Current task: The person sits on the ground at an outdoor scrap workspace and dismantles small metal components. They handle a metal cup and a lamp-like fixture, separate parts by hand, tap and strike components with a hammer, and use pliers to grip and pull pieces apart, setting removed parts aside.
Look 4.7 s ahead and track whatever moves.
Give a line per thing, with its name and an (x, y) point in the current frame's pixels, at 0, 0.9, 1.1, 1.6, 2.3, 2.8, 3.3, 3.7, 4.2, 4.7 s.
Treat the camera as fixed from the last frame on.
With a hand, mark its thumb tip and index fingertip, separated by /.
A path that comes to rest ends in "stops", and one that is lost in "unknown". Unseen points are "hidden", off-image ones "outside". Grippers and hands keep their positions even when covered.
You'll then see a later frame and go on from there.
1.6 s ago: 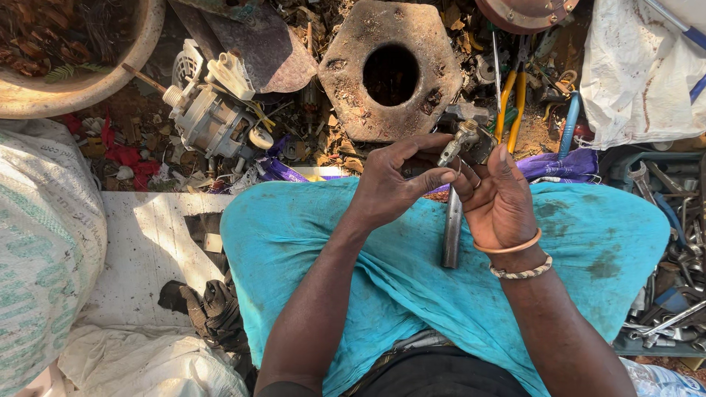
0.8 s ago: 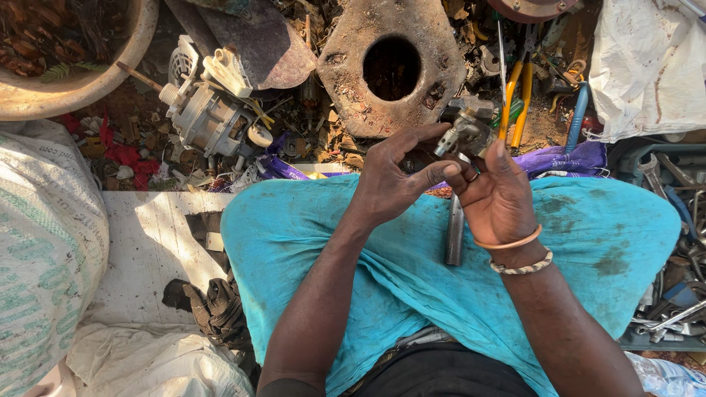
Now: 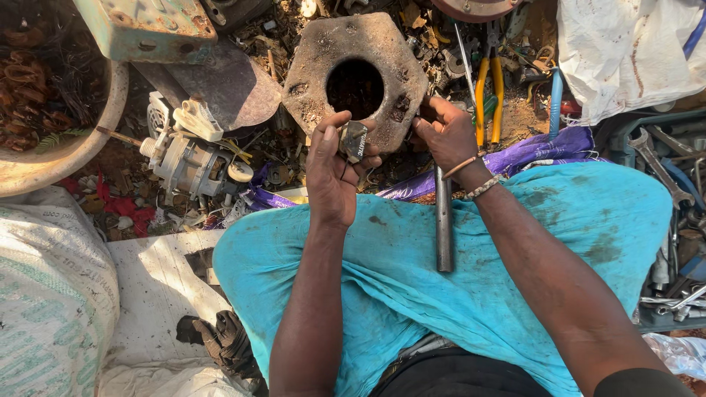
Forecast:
small brass and steel valve assembly: (353, 141) (357, 136) (354, 129) (360, 123) (390, 128) (395, 122) (399, 121) (404, 125) (398, 116) (383, 110)
small grey metal plate: hidden hidden hidden hidden (417, 132) (420, 126) (426, 121) (423, 118) (425, 119) (469, 104)
left hand: (324, 133)/(342, 115) (326, 130)/(348, 110) (323, 124)/(348, 108) (336, 122)/(353, 112) (366, 129)/(373, 130) (390, 137)/(377, 121) (393, 139)/(383, 119) (395, 141)/(386, 121) (396, 134)/(385, 121) (382, 130)/(372, 121)
right hand: (411, 119)/(410, 101) (414, 131)/(414, 124) (416, 131)/(413, 122) (427, 125)/(430, 121) (418, 156)/(414, 150) (415, 151)/(416, 141) (417, 147)/(419, 133) (413, 150)/(414, 131) (434, 135)/(425, 123) (467, 115)/(462, 104)

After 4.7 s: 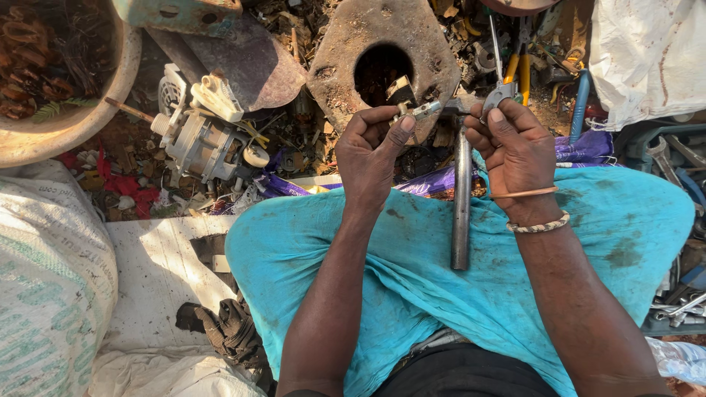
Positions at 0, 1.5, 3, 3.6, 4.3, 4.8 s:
small brass and steel valve assembly: (410, 103) (395, 98) (376, 90) stops
small grey metal plate: (496, 101) (493, 72) (425, 134) (433, 142) (428, 141) (431, 147)
left hand: (409, 123)/(397, 113) (394, 122)/(382, 110) (380, 116)/(365, 105) stops
right hand: (494, 114)/(489, 101) (512, 52)/(511, 50) (428, 142)/(437, 130) (423, 149)/(431, 135) (406, 154)/(422, 130) (407, 155)/(427, 124)

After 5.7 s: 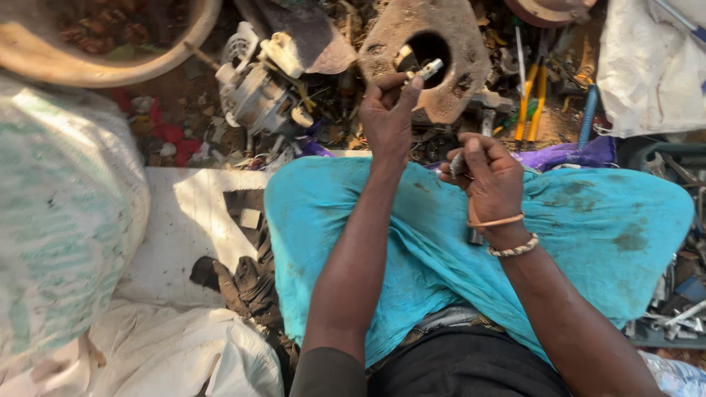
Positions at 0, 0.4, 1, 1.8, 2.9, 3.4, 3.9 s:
small brass and steel valve assembly: (415, 66) hidden hidden (416, 141) (482, 183) (506, 207) (510, 162)
left hand: (418, 81)/(407, 74) (413, 80)/(405, 83) (403, 76)/(394, 71) (364, 173)/(355, 163) unknown
right hand: (471, 143)/(462, 135) (364, 249)/(357, 208) (221, 255)/(184, 198) (440, 118)/(418, 126) (522, 151)/(481, 161) (542, 182)/(506, 187) (512, 174)/(509, 135)

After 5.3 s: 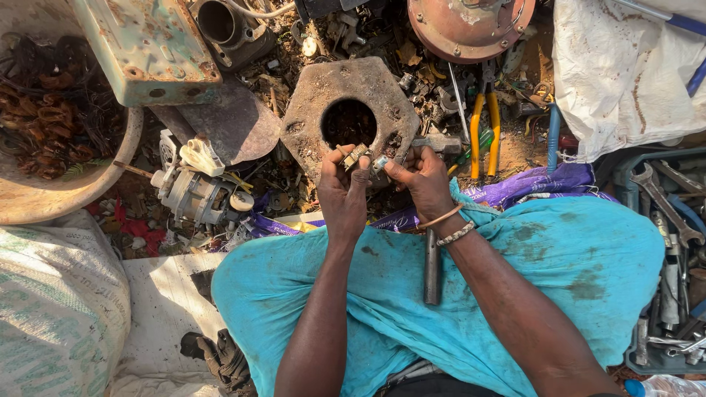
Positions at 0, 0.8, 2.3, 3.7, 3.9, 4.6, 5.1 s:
small brass and steel valve assembly: (363, 159) (379, 163) (358, 160) (370, 161) (375, 162) (363, 157) (374, 160)
left hand: (364, 161)/(354, 149) (387, 165)/(368, 150) (360, 162)/(349, 151) (375, 164)/(356, 149) (383, 168)/(360, 150) (365, 161)/(351, 149) (374, 161)/(363, 152)
right hand: (389, 163)/(399, 155) (425, 162)/(420, 154) (415, 136)/(415, 127) (415, 151)/(396, 149) (414, 162)/(403, 144) (405, 166)/(398, 157) (401, 168)/(396, 154)

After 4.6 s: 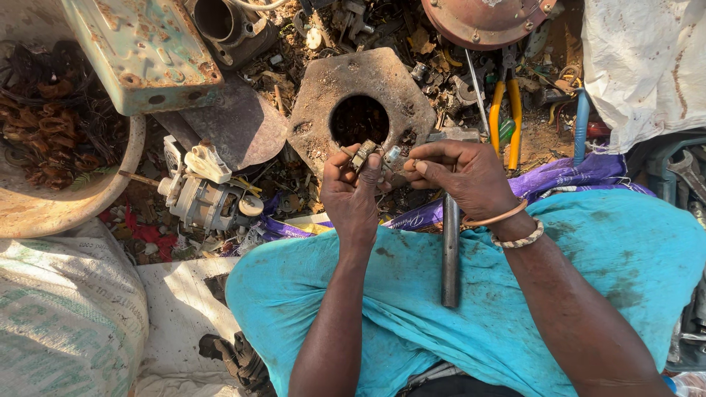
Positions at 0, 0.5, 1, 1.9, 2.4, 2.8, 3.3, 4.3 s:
small brass and steel valve assembly: (375, 157) (387, 159) (384, 156) (387, 158) (376, 153) (382, 153) (390, 154) (374, 151)
left hand: (377, 161)/(362, 148) (386, 162)/(375, 150) (384, 160)/(369, 151) (380, 158)/(379, 154) (373, 158)/(367, 157) (381, 158)/(369, 150) (395, 164)/(374, 145) (380, 159)/(357, 142)
right hand: (420, 165)/(412, 154) (415, 167)/(410, 152) (410, 170)/(406, 155) (418, 167)/(410, 169) (399, 177)/(395, 174) (400, 179)/(400, 177) (418, 170)/(427, 157) (440, 127)/(439, 119)

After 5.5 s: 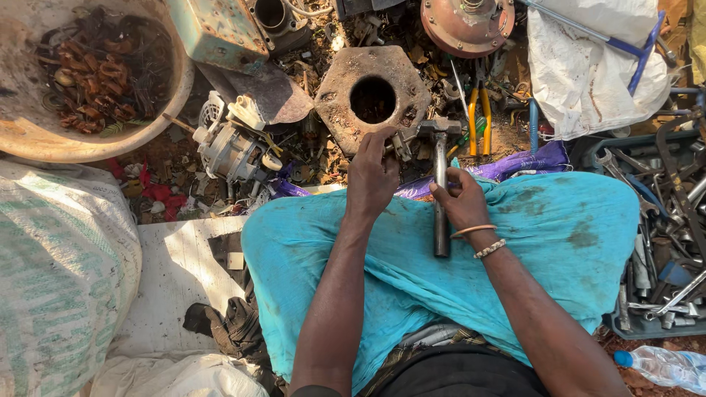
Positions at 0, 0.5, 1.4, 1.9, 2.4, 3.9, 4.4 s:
small brass and steel valve assembly: (399, 146) (367, 137) (364, 143) (364, 143) (369, 143) (354, 140) (359, 139)
steel-handled hammer: (440, 182) (449, 170) (384, 168) (370, 166) (375, 168) (398, 172) (362, 173)
left hand: (392, 159)/(391, 129) (366, 148)/(359, 135) (355, 156)/(352, 138) (361, 155)/(354, 142) (360, 158)/(357, 144) (353, 149)/(344, 135) (356, 148)/(348, 136)
right hand: (428, 182)/(443, 167) (442, 173)/(439, 170) (418, 205)/(430, 165) (406, 199)/(419, 156) (408, 196)/(418, 156) (425, 206)/(442, 156) (412, 208)/(427, 158)

